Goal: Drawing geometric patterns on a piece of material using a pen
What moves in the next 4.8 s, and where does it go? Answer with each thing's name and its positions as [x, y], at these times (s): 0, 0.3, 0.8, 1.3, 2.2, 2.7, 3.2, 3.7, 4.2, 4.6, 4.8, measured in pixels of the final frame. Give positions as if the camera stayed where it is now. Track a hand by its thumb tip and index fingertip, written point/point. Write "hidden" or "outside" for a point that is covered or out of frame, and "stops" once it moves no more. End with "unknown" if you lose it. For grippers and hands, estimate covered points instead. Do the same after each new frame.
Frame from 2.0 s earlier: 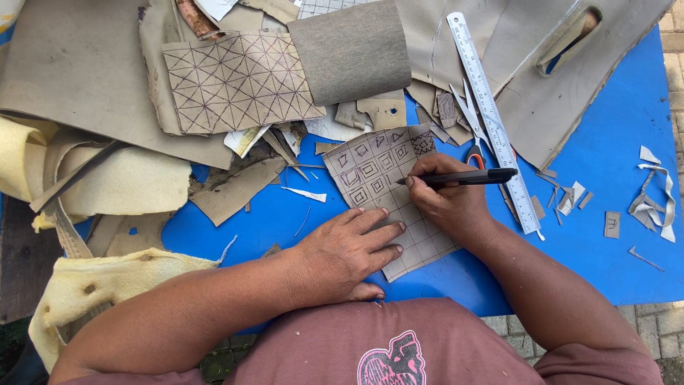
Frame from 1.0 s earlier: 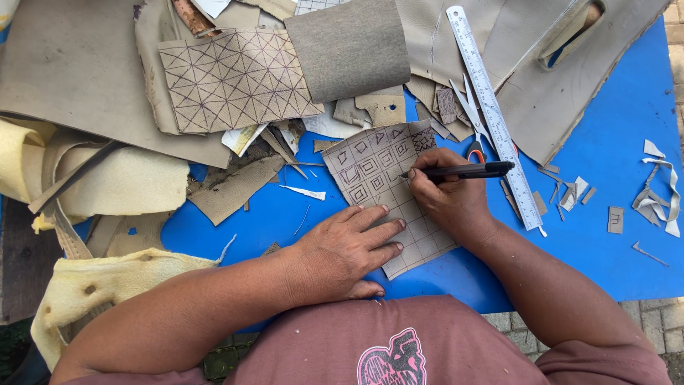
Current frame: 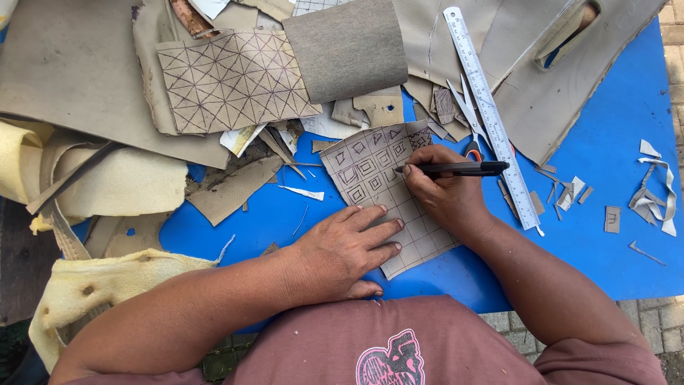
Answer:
black pen: [454, 168] [454, 174] [453, 170] [455, 171] [451, 172] [453, 170] [453, 167] [452, 169] [461, 162] [495, 164] [495, 164]
left hand: [378, 291]/[394, 249] [378, 290]/[394, 250] [377, 291]/[393, 250] [377, 290]/[395, 249] [377, 291]/[395, 249] [378, 292]/[395, 249] [377, 291]/[394, 250] [377, 291]/[395, 250] [336, 178]/[336, 130] [322, 150]/[326, 118] [323, 148]/[325, 119]
right hand: [407, 165]/[408, 162] [403, 169]/[406, 166] [403, 167]/[405, 163] [405, 167]/[407, 166] [399, 172]/[404, 172] [403, 168]/[405, 168] [405, 166]/[405, 164] [403, 168]/[404, 166] [426, 150]/[438, 124] [439, 146]/[458, 131] [439, 147]/[456, 131]

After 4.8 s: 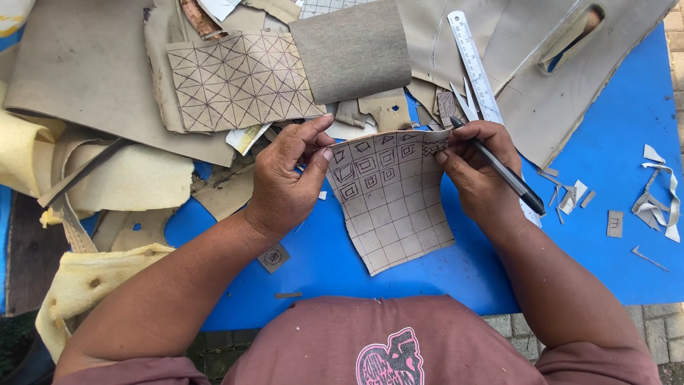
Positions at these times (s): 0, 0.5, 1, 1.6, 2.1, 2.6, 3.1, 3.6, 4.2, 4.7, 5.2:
black pen: [497, 166] [479, 177] [469, 163] [460, 173] [462, 176] [461, 176] [461, 181] [466, 175] [468, 174] [464, 168] [468, 172]
left hand: [326, 147]/[330, 118] [389, 241]/[403, 210] [389, 290]/[407, 245] [385, 286]/[401, 230] stops
right hand: [442, 148]/[459, 133] [431, 152]/[444, 138] [426, 151]/[421, 140] [410, 170]/[415, 162] [415, 172]/[417, 168] [414, 173]/[416, 170] [414, 175]/[416, 172] [423, 169]/[422, 170] [426, 167]/[424, 166] [420, 161]/[421, 159] [424, 165]/[424, 167]

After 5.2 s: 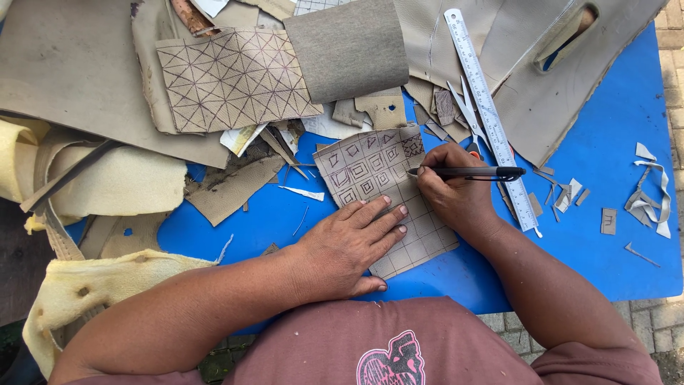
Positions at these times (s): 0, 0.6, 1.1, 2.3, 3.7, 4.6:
black pen: [467, 172] [473, 171] [481, 161] [455, 180] [458, 174] [463, 175]
right hand: [422, 165]/[422, 167] [427, 165]/[428, 164] [434, 151]/[435, 143] [412, 169]/[414, 163] [415, 167]/[417, 165] [421, 167]/[421, 164]

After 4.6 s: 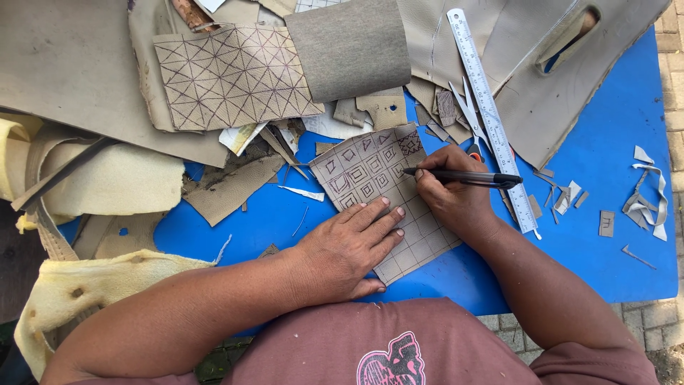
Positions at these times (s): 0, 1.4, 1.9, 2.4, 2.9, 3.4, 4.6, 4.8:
black pen: [464, 176] [462, 175] [453, 175] [459, 181] [454, 179] [461, 179] [445, 186] [450, 177]
gridded beige material piece with square motifs: [388, 200] [388, 200] [387, 198] [392, 215] [378, 218] [389, 224] stops
left hand: [381, 288]/[397, 235] [381, 287]/[397, 234] [390, 274]/[392, 256] [399, 291]/[391, 289] [401, 284]/[400, 279] [379, 232]/[384, 187] [383, 270]/[388, 195] [381, 270]/[389, 195]
right hand: [421, 168]/[422, 165] [421, 167]/[421, 164] [422, 157]/[430, 132] [418, 161]/[436, 148] [413, 164]/[425, 145] [412, 176]/[408, 158] [396, 181]/[397, 175] [401, 171]/[402, 166]

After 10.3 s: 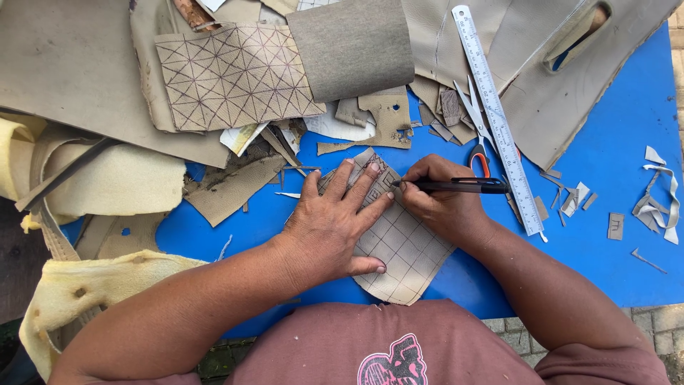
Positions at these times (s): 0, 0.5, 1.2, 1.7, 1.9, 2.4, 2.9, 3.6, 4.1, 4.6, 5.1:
black pen: [451, 185] [450, 183] [451, 184] [452, 185] [464, 182] [444, 189] [499, 164] [413, 211] [431, 188] [441, 185] [441, 188]
gridded beige material piece with square motifs: [386, 227] [386, 227] [386, 227] [385, 227] [386, 227] [390, 231] [391, 189] [389, 190] [398, 193] stops
left hand: [382, 271]/[388, 196] [381, 271]/[389, 196] [381, 271]/[389, 197] [382, 271]/[388, 197] [381, 272]/[389, 196] [341, 188]/[367, 147] [338, 162]/[343, 124] [352, 221]/[356, 175] [364, 280]/[371, 214] [366, 263]/[371, 222] [380, 285]/[384, 239]
right hand: [404, 183]/[406, 178] [401, 178]/[405, 173] [403, 180]/[405, 175] [407, 180]/[406, 174] [412, 175]/[413, 170] [404, 176]/[404, 153] [439, 144]/[451, 133] [378, 239]/[382, 182] [398, 221]/[396, 162] [401, 211]/[406, 162] [405, 205]/[415, 159]

